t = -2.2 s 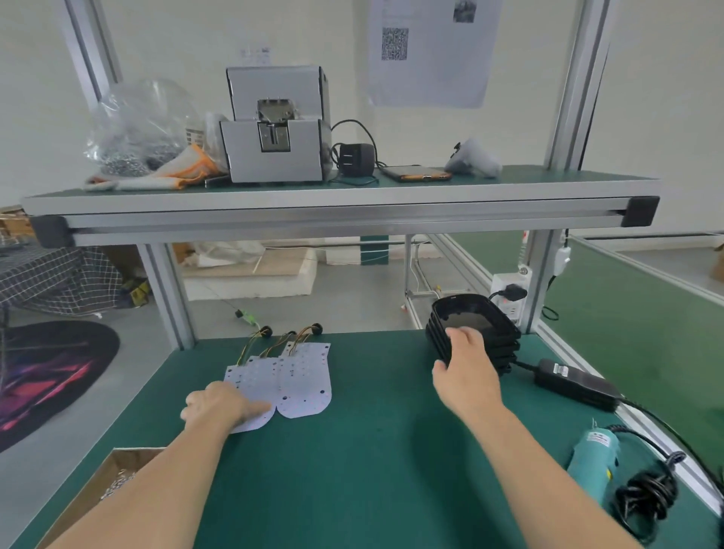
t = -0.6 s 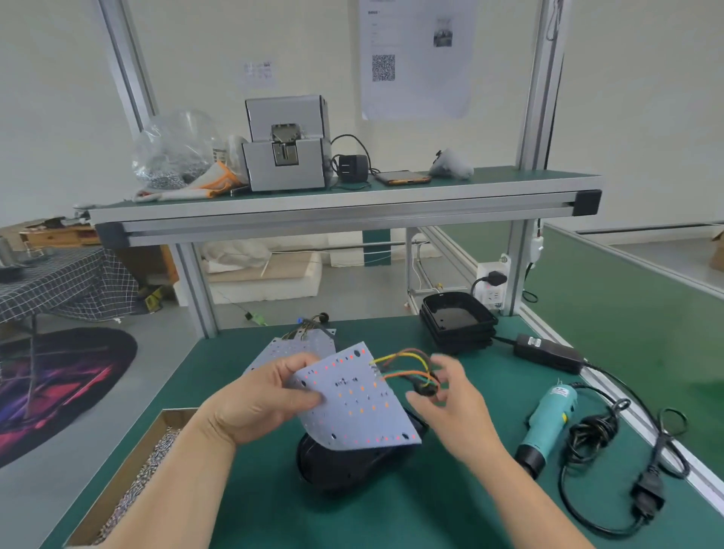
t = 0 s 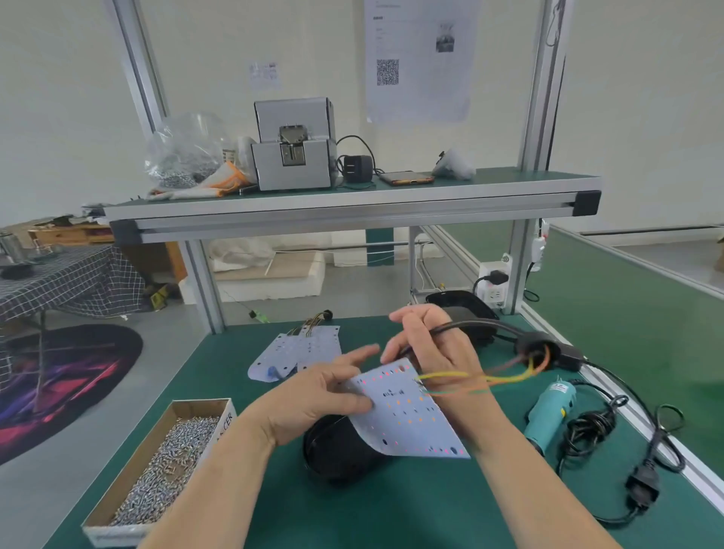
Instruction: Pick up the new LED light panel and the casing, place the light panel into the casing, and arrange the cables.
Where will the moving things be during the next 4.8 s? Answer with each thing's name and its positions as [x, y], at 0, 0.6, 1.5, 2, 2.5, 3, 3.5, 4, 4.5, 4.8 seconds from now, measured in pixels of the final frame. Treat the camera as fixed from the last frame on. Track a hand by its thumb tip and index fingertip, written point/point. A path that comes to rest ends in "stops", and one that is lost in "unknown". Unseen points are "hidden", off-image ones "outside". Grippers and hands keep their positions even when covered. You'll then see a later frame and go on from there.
white LED light panel with cable: [405, 412] [324, 262] [342, 424] [364, 424] [330, 390] [288, 373] [290, 375] [317, 416] [317, 410] [330, 421]
black plastic casing: [355, 444] [355, 444] [355, 444] [355, 444] [377, 415] [334, 384] [336, 377] [365, 418] [366, 417] [380, 428]
left hand: [372, 400]/[388, 379] [312, 287]/[333, 273] [330, 419]/[336, 418] [350, 430]/[359, 423] [312, 398]/[328, 378] [272, 385]/[288, 358] [272, 385]/[290, 354] [290, 418]/[312, 395] [288, 411]/[313, 394] [310, 425]/[327, 406]
right hand: [402, 319]/[394, 324] [355, 364]/[348, 361] [433, 352]/[424, 386] [419, 354]/[414, 381] [435, 332]/[394, 337] [430, 396]/[418, 367] [404, 425]/[385, 419] [377, 324]/[365, 314] [372, 359]/[386, 356] [383, 371]/[390, 346]

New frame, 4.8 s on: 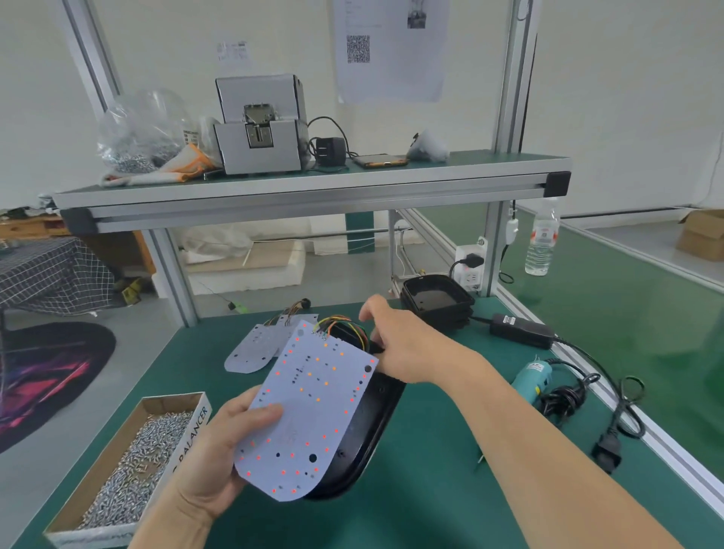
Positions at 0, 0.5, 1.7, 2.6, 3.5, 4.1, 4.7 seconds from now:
white LED light panel with cable: [305, 410] [330, 403] [292, 396] [334, 407] [333, 418] [334, 409] [334, 416]
black plastic casing: [345, 414] [361, 412] [324, 399] [335, 412] [331, 418] [335, 409] [335, 416]
left hand: [283, 415]/[302, 394] [307, 402]/[325, 386] [268, 400]/[290, 374] [294, 371]/[284, 336] [313, 384]/[316, 365] [317, 383]/[310, 358] [322, 380]/[319, 361]
right hand: [358, 357]/[365, 332] [361, 356]/[372, 354] [358, 358]/[350, 361] [352, 356]/[374, 370] [353, 380]/[331, 375] [358, 365]/[359, 368] [365, 352]/[359, 370]

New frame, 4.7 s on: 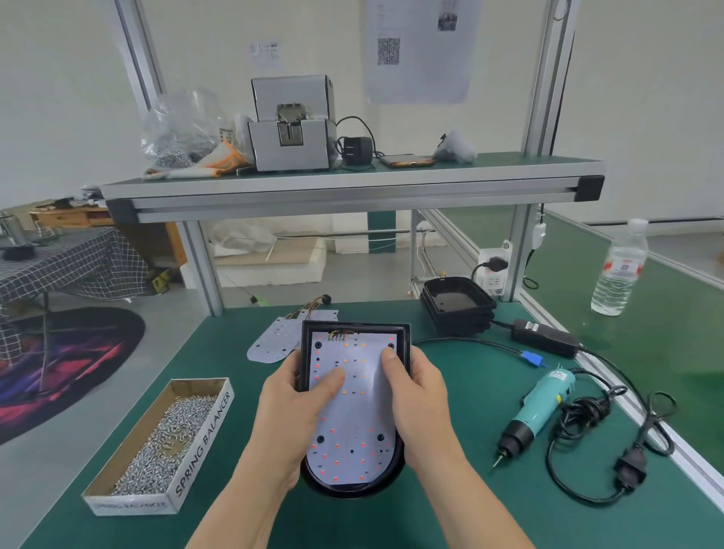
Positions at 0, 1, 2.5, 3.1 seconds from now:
white LED light panel with cable: [352, 408] [343, 437] hidden hidden
black plastic casing: [353, 408] [339, 426] [339, 420] [313, 378]
left hand: [342, 372]/[340, 353] [316, 394]/[322, 379] [320, 376]/[321, 391] [331, 371]/[347, 365]
right hand: [385, 348]/[378, 365] [389, 410]/[348, 377] [352, 336]/[370, 360] [346, 375]/[351, 387]

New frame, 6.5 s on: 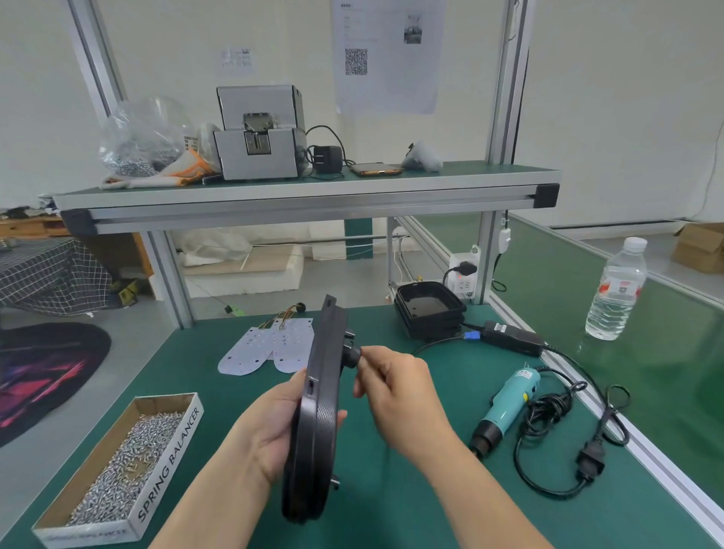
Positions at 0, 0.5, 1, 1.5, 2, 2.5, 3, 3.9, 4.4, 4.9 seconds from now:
white LED light panel with cable: hidden [324, 424] [340, 419] [342, 413] [335, 417] [338, 442] stops
black plastic casing: [317, 410] [329, 416] [341, 419] [343, 404] [335, 415] [339, 440] stops
left hand: [324, 370]/[332, 384] [334, 359]/[341, 351] [338, 373]/[325, 351] [333, 382]/[328, 374] [315, 369]/[307, 358] [211, 399]/[227, 400] [167, 436]/[186, 434] [141, 432]/[154, 436] [137, 424]/[153, 417] [332, 389]/[337, 394]
right hand: [365, 363]/[365, 392] [364, 360]/[354, 374] [343, 379]/[341, 349] [347, 380]/[338, 359] [359, 397]/[365, 362] [368, 433]/[365, 384] [367, 430]/[366, 384] [368, 429]/[368, 382] [368, 428]/[370, 383] [359, 433]/[360, 397]

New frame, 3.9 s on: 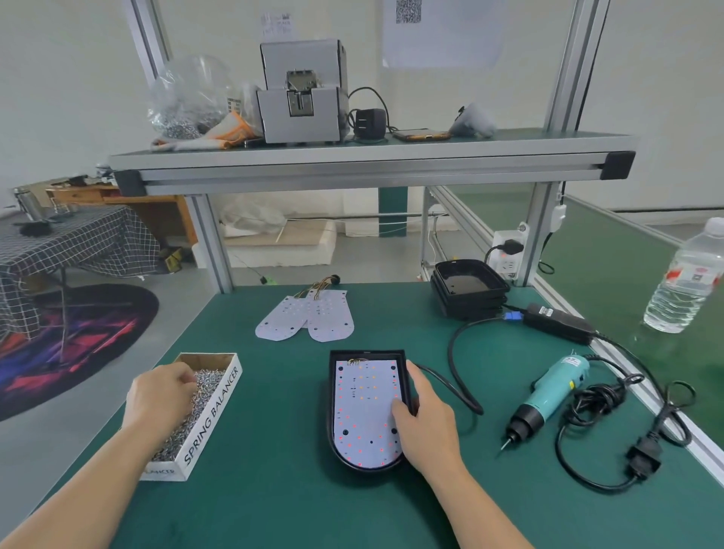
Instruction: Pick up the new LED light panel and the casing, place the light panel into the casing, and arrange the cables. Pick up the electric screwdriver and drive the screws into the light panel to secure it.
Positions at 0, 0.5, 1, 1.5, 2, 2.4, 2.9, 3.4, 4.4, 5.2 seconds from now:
teal electric screwdriver: [549, 396] [549, 396] [549, 396] [546, 398] [535, 372] [496, 307] [466, 309] [465, 312] [483, 306] [422, 291]
left hand: [186, 385]/[197, 389] [183, 377]/[196, 372] [367, 360]/[372, 364] [386, 383]/[387, 384] [385, 386]/[389, 384] [384, 384]/[390, 386] [383, 384]/[389, 386] [381, 382]/[388, 384] [364, 370]/[365, 357] [386, 380]/[389, 362]
right hand: [401, 402]/[402, 356] [401, 402]/[404, 357] [392, 405]/[394, 370] [520, 366]/[545, 380] [508, 368]/[508, 361] [463, 283]/[478, 280] [443, 280]/[453, 293] [440, 283]/[450, 296] [464, 279]/[474, 292] [399, 278]/[409, 293]

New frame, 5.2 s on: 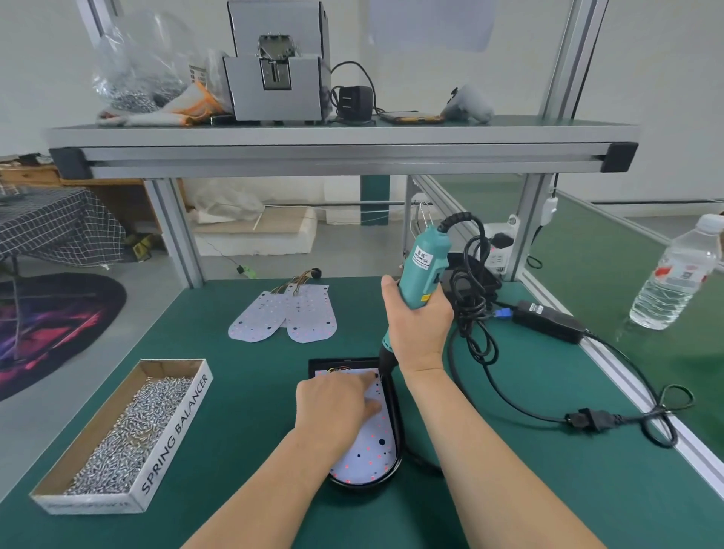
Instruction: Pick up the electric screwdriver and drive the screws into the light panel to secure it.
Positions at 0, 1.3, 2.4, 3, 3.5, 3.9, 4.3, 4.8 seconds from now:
teal electric screwdriver: [413, 292] [409, 295] [471, 308] [480, 324] [488, 330] [489, 331] [486, 335] [489, 341]
small silver screw: hidden hidden [358, 386] [356, 400] [361, 401] [364, 402] [365, 411] [371, 404]
left hand: [373, 387]/[375, 366] [367, 387]/[371, 371] [347, 401]/[356, 389] [351, 395]/[357, 396] [357, 418]/[372, 404] [357, 420]/[364, 403] [361, 425]/[369, 416] [363, 414]/[365, 404]
right hand: [388, 277]/[399, 294] [383, 283]/[400, 302] [445, 271]/[458, 295] [448, 284]/[459, 306] [459, 288]/[468, 311] [460, 289]/[469, 313] [458, 292]/[468, 315] [470, 300]/[482, 324]

